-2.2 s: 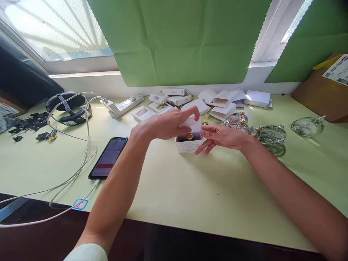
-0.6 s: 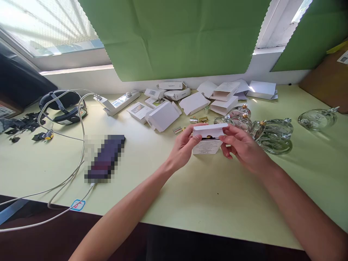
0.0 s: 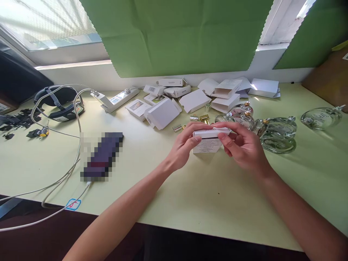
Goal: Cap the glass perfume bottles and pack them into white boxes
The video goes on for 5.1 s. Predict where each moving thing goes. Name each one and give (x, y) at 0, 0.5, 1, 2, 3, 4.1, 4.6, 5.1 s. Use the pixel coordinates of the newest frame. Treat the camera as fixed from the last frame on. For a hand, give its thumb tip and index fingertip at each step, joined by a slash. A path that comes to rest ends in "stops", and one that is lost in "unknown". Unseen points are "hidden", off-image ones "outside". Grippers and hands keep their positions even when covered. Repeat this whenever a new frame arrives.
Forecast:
white perfume box with printed text and gold-capped bottle: (208, 141) (208, 142) (208, 142) (208, 141) (210, 142) (191, 151) (207, 154) (207, 146)
left hand: (201, 137)/(213, 129) (201, 136)/(214, 130) (197, 135)/(212, 128) (201, 131)/(209, 124) (223, 152)/(211, 124) (183, 121)/(202, 125) (222, 169)/(227, 147) (202, 156)/(208, 121)
right hand: (220, 135)/(215, 128) (219, 138)/(216, 136) (218, 143)/(215, 141) (220, 144)/(216, 139) (215, 152)/(211, 131) (208, 155)/(200, 147) (203, 172)/(193, 153) (200, 161)/(201, 131)

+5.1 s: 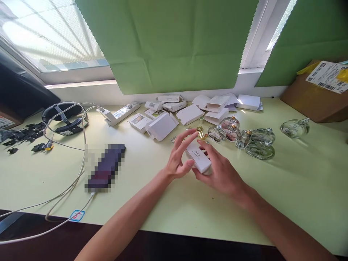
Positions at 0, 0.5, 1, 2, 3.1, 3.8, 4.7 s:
white perfume box with printed text and gold-capped bottle: (198, 156) (270, 97) (251, 112) stops
left hand: (195, 164)/(199, 135) (185, 141)/(188, 133) (185, 145)/(191, 139) (157, 129)/(151, 121) (157, 135)/(159, 121) (175, 131)/(179, 115) (172, 131)/(179, 119)
right hand: (195, 169)/(195, 143) (274, 96)/(277, 83) (254, 109)/(264, 98) unknown

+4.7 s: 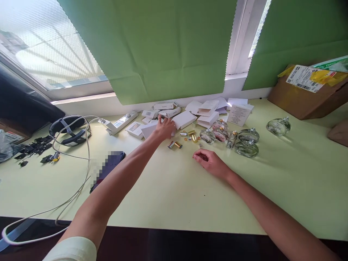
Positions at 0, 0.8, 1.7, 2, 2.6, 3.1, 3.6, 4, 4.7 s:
white perfume box with red flower picture: (183, 120) (175, 141) (190, 162) (195, 159) (195, 158) (194, 158) (194, 159) (196, 154) (200, 150)
white folded cardboard sleeve: hidden (188, 136) (174, 140) (174, 140) (187, 128) (189, 122) (178, 114) (172, 117) (172, 117)
left hand: (168, 136)/(174, 124) (163, 129)/(169, 123) (182, 152)/(185, 137) (181, 151)/(180, 138) (182, 137)/(188, 123) (183, 131)/(193, 116) (178, 118)/(181, 112) (170, 142)/(171, 131) (182, 143)/(185, 140)
right hand: (195, 157)/(194, 160) (201, 150)/(196, 141) (194, 177)/(194, 143) (198, 174)/(193, 144) (199, 174)/(191, 145) (199, 175)/(191, 146) (199, 175)/(191, 146) (200, 162)/(193, 145) (200, 156)/(196, 150)

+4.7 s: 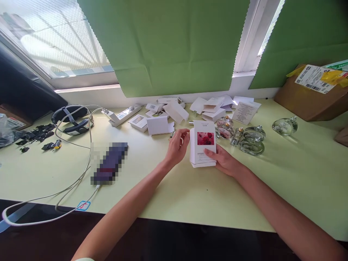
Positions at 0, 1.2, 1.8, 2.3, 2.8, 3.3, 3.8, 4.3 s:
white perfume box with red flower picture: (203, 144) (201, 135) (201, 134) (202, 134) (200, 135) (197, 132) stops
left hand: (186, 136)/(188, 134) (201, 156)/(190, 128) (199, 153)/(190, 128) (198, 150)/(191, 129) (201, 156)/(194, 131) (195, 149)/(192, 129) stops
right hand: (204, 151)/(199, 144) (211, 141)/(204, 140) (211, 142)/(203, 138) (211, 141)/(204, 139) (210, 143)/(202, 140) (205, 154)/(204, 133) (205, 154)/(204, 139) (207, 152)/(204, 139)

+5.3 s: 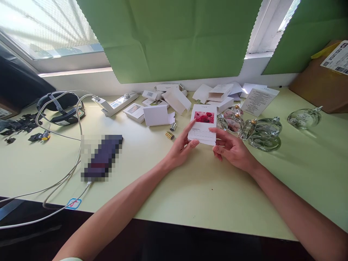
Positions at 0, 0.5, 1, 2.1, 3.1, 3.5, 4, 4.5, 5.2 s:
white perfume box with red flower picture: (203, 125) (204, 126) (203, 126) (204, 124) (191, 141) (187, 145) (204, 151) (207, 145) (204, 148)
left hand: (198, 141)/(195, 119) (198, 142)/(196, 121) (197, 141)/(198, 125) (200, 143)/(200, 129) (191, 141)/(189, 131) (186, 144)/(185, 135) (175, 130)/(174, 116) (162, 129)/(161, 113) (169, 121)/(151, 108)
right hand: (213, 149)/(209, 130) (212, 150)/(209, 134) (212, 149)/(209, 134) (213, 144)/(211, 133) (221, 145)/(216, 148) (206, 160)/(203, 151) (206, 169)/(204, 143) (208, 148)/(210, 129) (210, 144)/(208, 134)

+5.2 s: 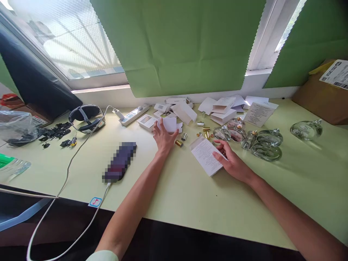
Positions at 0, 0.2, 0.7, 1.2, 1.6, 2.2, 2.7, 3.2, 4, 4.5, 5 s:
white perfume box with red flower picture: (208, 156) (207, 156) (204, 171) stops
white folded cardboard insert: (169, 125) (166, 123) (186, 122) (216, 151) (221, 158) (222, 156) (216, 150) (213, 147) (210, 147) (212, 150) (212, 150)
left hand: (177, 130)/(162, 118) (173, 128)/(158, 117) (181, 131)/(175, 111) (213, 173)/(214, 135) (217, 187)/(219, 137) (217, 185)/(224, 146) (217, 168)/(220, 152) (212, 156)/(214, 147) (203, 142)/(203, 137) (204, 144)/(205, 142) (203, 145)/(205, 144)
right hand: (214, 152)/(213, 143) (214, 152)/(210, 145) (224, 144)/(213, 139) (227, 143)/(219, 133) (234, 139)/(220, 131) (234, 139)/(218, 144) (237, 136)/(220, 142) (235, 136)/(222, 138) (232, 139)/(215, 140) (234, 138)/(214, 138) (234, 139)/(213, 141)

